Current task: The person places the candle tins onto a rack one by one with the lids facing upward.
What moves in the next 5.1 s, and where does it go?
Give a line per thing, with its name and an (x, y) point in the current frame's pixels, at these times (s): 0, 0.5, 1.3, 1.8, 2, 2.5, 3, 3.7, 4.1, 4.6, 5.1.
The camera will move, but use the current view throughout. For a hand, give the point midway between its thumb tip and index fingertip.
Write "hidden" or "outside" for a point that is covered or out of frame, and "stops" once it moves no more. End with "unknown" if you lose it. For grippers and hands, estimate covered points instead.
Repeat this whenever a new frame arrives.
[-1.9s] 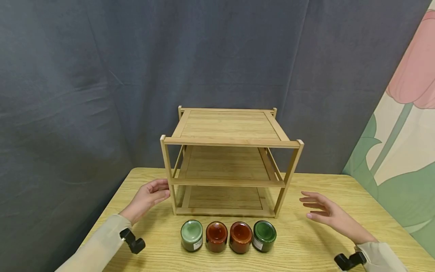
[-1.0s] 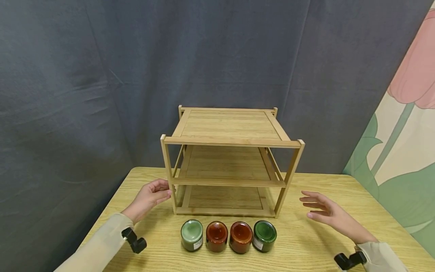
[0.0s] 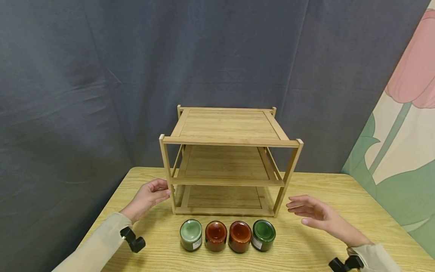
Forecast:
dark green candle jar: (263, 235) (263, 235) (263, 235) (263, 235) (263, 235) (263, 235) (263, 235) (263, 235) (263, 235) (264, 235) (268, 228)
right hand: (301, 208) (294, 212) (279, 221) (275, 225) (274, 226) (272, 229) (271, 230) (269, 231) (270, 232) (269, 232) (272, 221)

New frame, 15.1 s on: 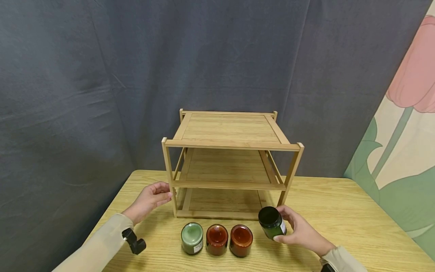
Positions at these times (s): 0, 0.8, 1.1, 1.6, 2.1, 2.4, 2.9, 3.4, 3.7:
dark green candle jar: (272, 223) (272, 222) (273, 222) (273, 222) (272, 222) (270, 220) (261, 214) (246, 192) (238, 161)
right hand: (278, 225) (278, 225) (278, 224) (278, 224) (277, 223) (276, 223) (267, 215) (252, 193) (243, 164)

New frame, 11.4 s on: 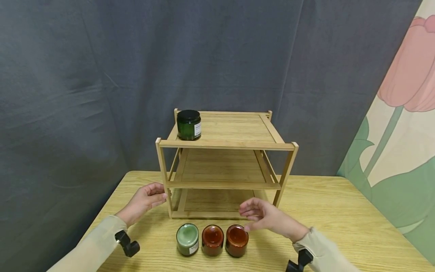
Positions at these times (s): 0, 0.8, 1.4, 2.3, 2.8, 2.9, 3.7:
amber candle jar: (237, 240) (237, 240) (237, 240) (236, 240) (237, 241) (237, 241) (242, 227)
right hand: (248, 218) (246, 235) (244, 238) (242, 239) (242, 239) (242, 239) (245, 224)

